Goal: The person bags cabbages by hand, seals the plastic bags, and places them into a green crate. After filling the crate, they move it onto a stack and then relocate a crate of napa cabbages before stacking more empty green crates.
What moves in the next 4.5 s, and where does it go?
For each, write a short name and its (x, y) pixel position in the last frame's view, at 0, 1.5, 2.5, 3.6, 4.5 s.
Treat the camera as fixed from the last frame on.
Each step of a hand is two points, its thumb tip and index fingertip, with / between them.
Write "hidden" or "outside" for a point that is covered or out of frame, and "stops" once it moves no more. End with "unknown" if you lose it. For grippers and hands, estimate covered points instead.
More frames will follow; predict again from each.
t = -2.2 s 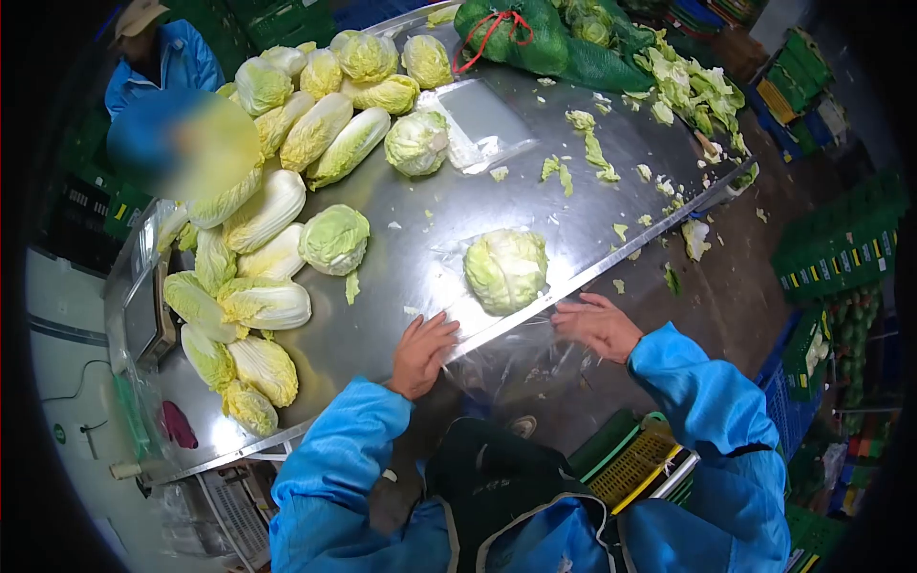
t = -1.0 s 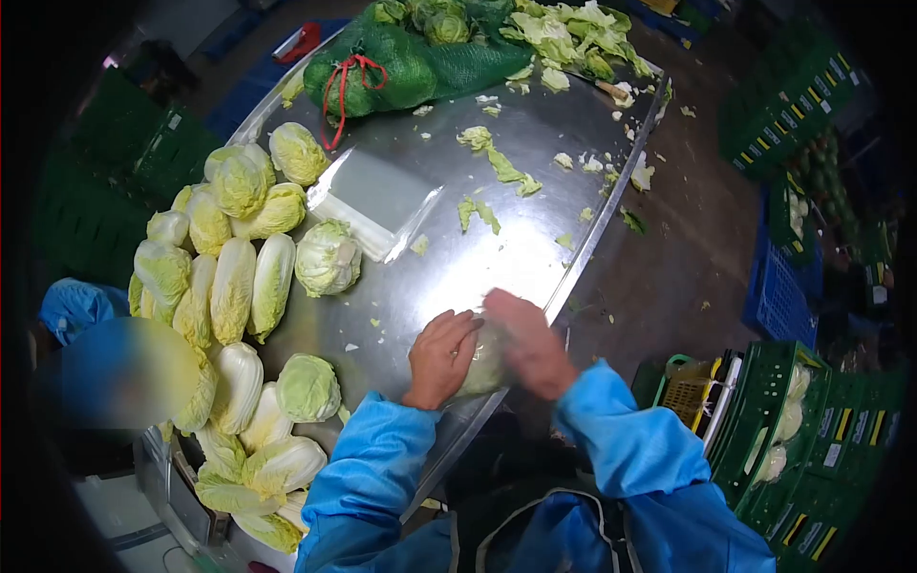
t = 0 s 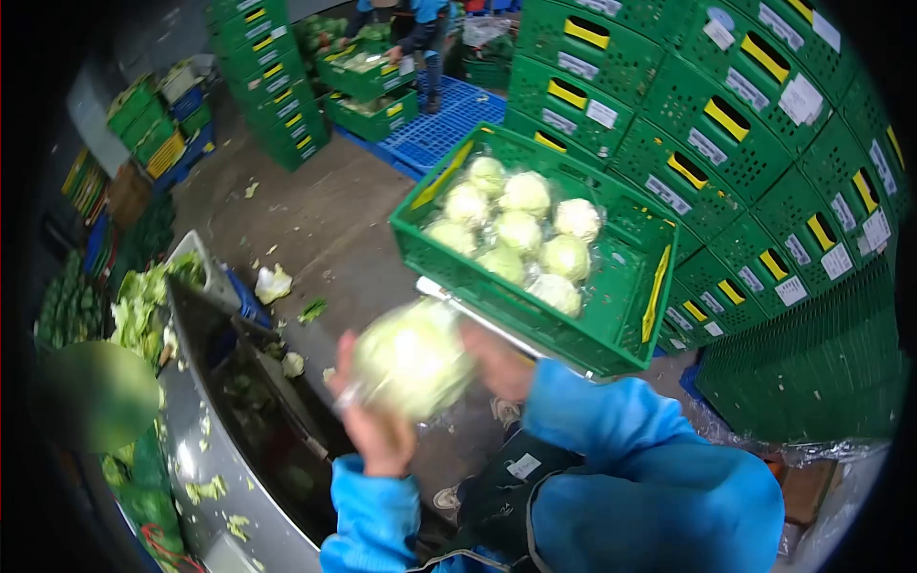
clear plastic bag: hidden hidden (204, 559) outside outside
left hand: (334, 374)/(356, 336) outside (228, 565)/(219, 568) outside outside
right hand: (457, 331)/(434, 322) (284, 548)/(286, 548) (203, 540)/(206, 541) outside outside

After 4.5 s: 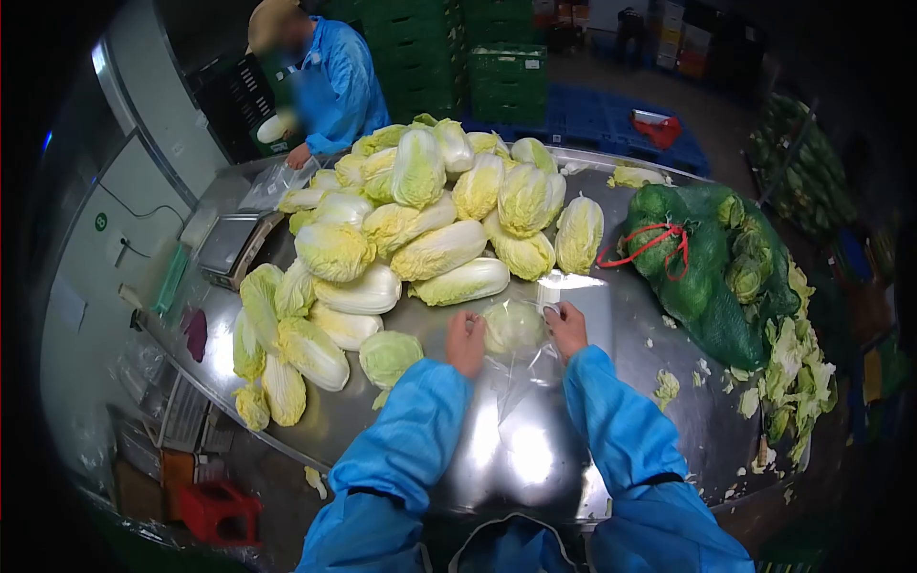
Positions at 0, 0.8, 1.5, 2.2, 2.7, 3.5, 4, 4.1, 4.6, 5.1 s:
round green cabbage: (512, 329) (507, 381) (503, 425) (513, 557) (473, 542) (491, 462) (503, 466) stops
clear plastic bag: (513, 358) (507, 414) (501, 461) outside outside (470, 493) (472, 521) (472, 524) (468, 533) (474, 539)
left hand: (480, 319)/(474, 321) (479, 360)/(479, 360) (437, 422)/(438, 419) outside outside/(341, 572) (458, 464)/(458, 463) (446, 508)/(457, 527) (452, 517)/(460, 527) (426, 531)/(424, 540) (432, 529)/(431, 532)
right hand: (545, 313)/(546, 319) (539, 352)/(540, 356) (571, 442)/(574, 439) outside outside (495, 538)/(503, 542) outside outside (524, 563)/(558, 555) (534, 569)/(543, 572)

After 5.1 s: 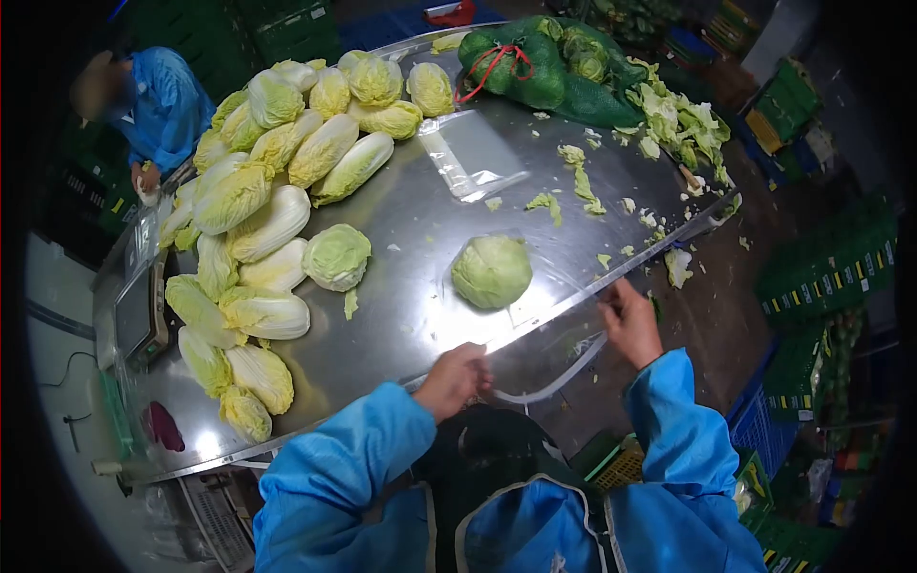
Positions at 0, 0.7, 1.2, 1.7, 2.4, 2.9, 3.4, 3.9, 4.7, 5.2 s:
round green cabbage: (491, 272) (491, 272) (491, 272) (491, 272) (491, 272) (491, 272) (483, 250) (493, 306) (476, 307) (558, 294)
clear plastic bag: (527, 322) (518, 343) (518, 335) (523, 336) (510, 306) (508, 303) (485, 224) (493, 277) (494, 271) (604, 305)
left hand: (485, 349)/(487, 357) (475, 383)/(480, 384) (476, 382)/(480, 383) (456, 377)/(463, 376) (479, 353)/(475, 339) (454, 351)/(452, 345) (417, 198)/(426, 206) (424, 277)/(416, 275) (486, 259)/(491, 244) (593, 270)/(603, 285)
right hand: (599, 305)/(608, 302) (553, 383)/(551, 365) (492, 408)/(493, 399) (662, 448)/(665, 434) (551, 278)/(558, 293) (582, 318)/(566, 282) (559, 171)/(544, 193) (534, 251)/(525, 273) (507, 254)/(502, 238) (652, 309)/(644, 290)

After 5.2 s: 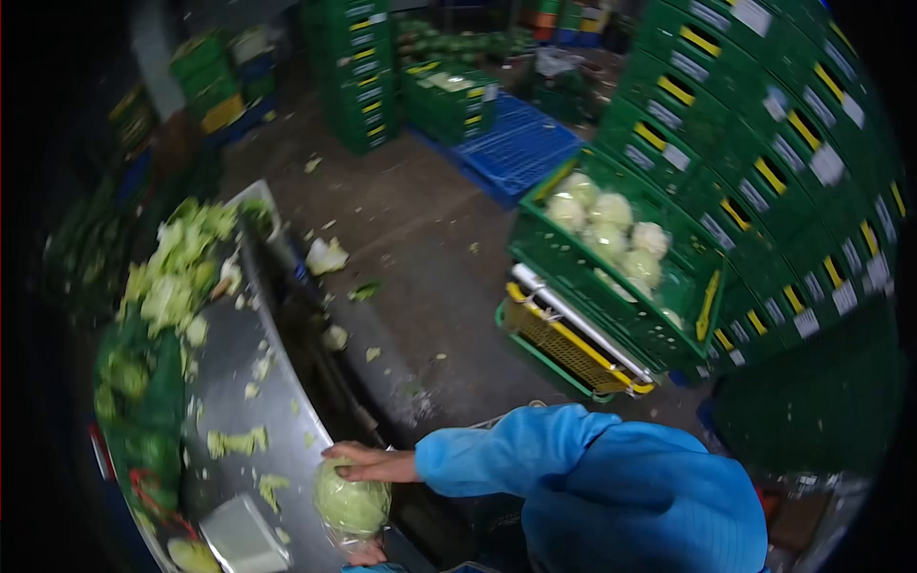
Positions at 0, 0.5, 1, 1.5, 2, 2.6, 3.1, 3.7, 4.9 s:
round green cabbage: (352, 496) (671, 273) (668, 310) hidden hidden hidden hidden hidden hidden
clear plastic bag: (352, 503) (686, 258) (675, 297) hidden hidden hidden hidden hidden hidden
clear plastic bag: hidden hidden hidden hidden hidden (235, 542) (161, 460) outside outside
left hand: (320, 506)/(333, 481) (691, 252)/(670, 241) (680, 291)/(667, 286) (441, 386)/(424, 382) outside (245, 539)/(236, 542) (237, 525)/(221, 537) outside outside
right hand: (345, 478)/(328, 455) (706, 247)/(688, 255) (676, 287)/(680, 294) (541, 244)/(534, 241) (250, 547)/(242, 532) (228, 516)/(235, 518) (131, 416)/(133, 418) outside outside

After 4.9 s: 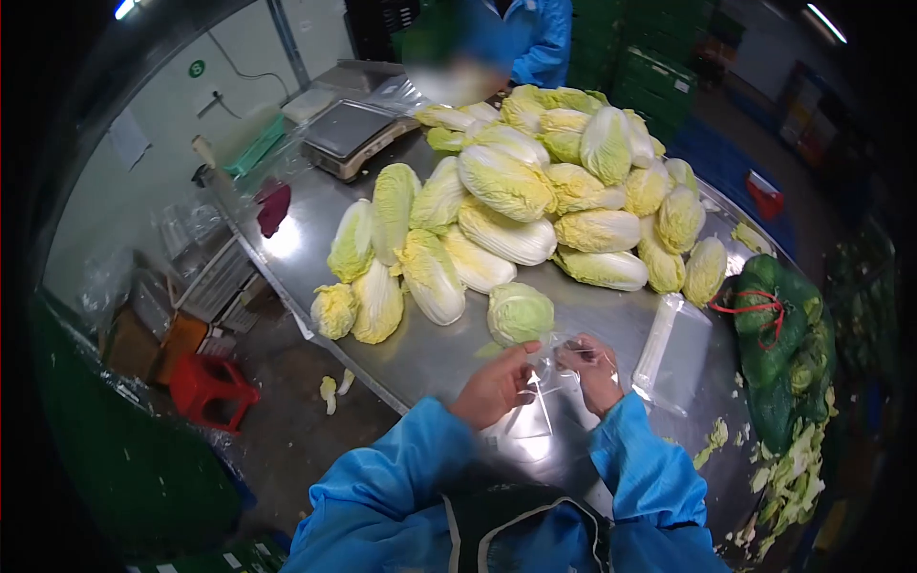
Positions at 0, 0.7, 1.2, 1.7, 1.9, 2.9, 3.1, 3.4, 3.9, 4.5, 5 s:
round green cabbage: (520, 315) (520, 315) (520, 315) (520, 315) (517, 320) (602, 380) (652, 420) (632, 456) (601, 482) stops
clear plastic bag: (547, 394) (541, 418) (529, 412) (519, 326) (519, 336) (643, 402) (735, 438) (708, 481) (598, 540) (556, 553) (567, 537)
left hand: (532, 359)/(541, 351) (529, 371)/(535, 371) (505, 362)/(512, 355) (481, 300)/(484, 302) (479, 301)/(483, 303) (605, 338)/(594, 342) (697, 319)/(680, 324) (733, 418)/(729, 425) (598, 435)/(596, 445) (504, 522)/(503, 518) (568, 518)/(536, 527)
right hand: (559, 357)/(558, 354) (557, 370)/(554, 371) (561, 365)/(564, 359) (555, 294)/(558, 296) (553, 305)/(557, 309) (677, 425)/(679, 415) (789, 448)/(792, 435) (709, 520)/(715, 516) (539, 555)/(550, 550) outside outside

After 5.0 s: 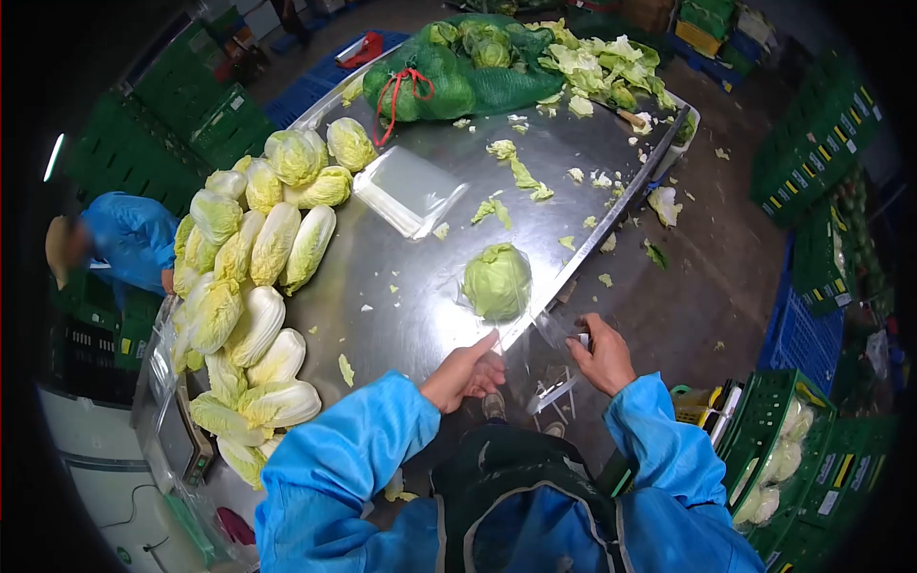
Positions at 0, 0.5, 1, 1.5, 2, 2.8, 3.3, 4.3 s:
round green cabbage: (496, 282) (496, 282) (489, 271) (475, 307) stops
clear plastic bag: (519, 334) (512, 329) (490, 259) (501, 365) (490, 386) (462, 385) (459, 386) (481, 375)
left hand: (488, 333)/(498, 367) (481, 358)/(486, 363) (426, 266)/(433, 269) (453, 424)/(455, 423) (459, 434)/(467, 434) (462, 436)/(466, 436) (458, 427)/(464, 425) (419, 402)/(427, 401)
right hand: (574, 338)/(581, 336) (573, 330)/(581, 328) (572, 241)/(582, 247) (580, 378)/(590, 375) (560, 396)/(565, 389) (480, 454)/(474, 443) (496, 497)/(507, 485) (565, 328)/(551, 364)

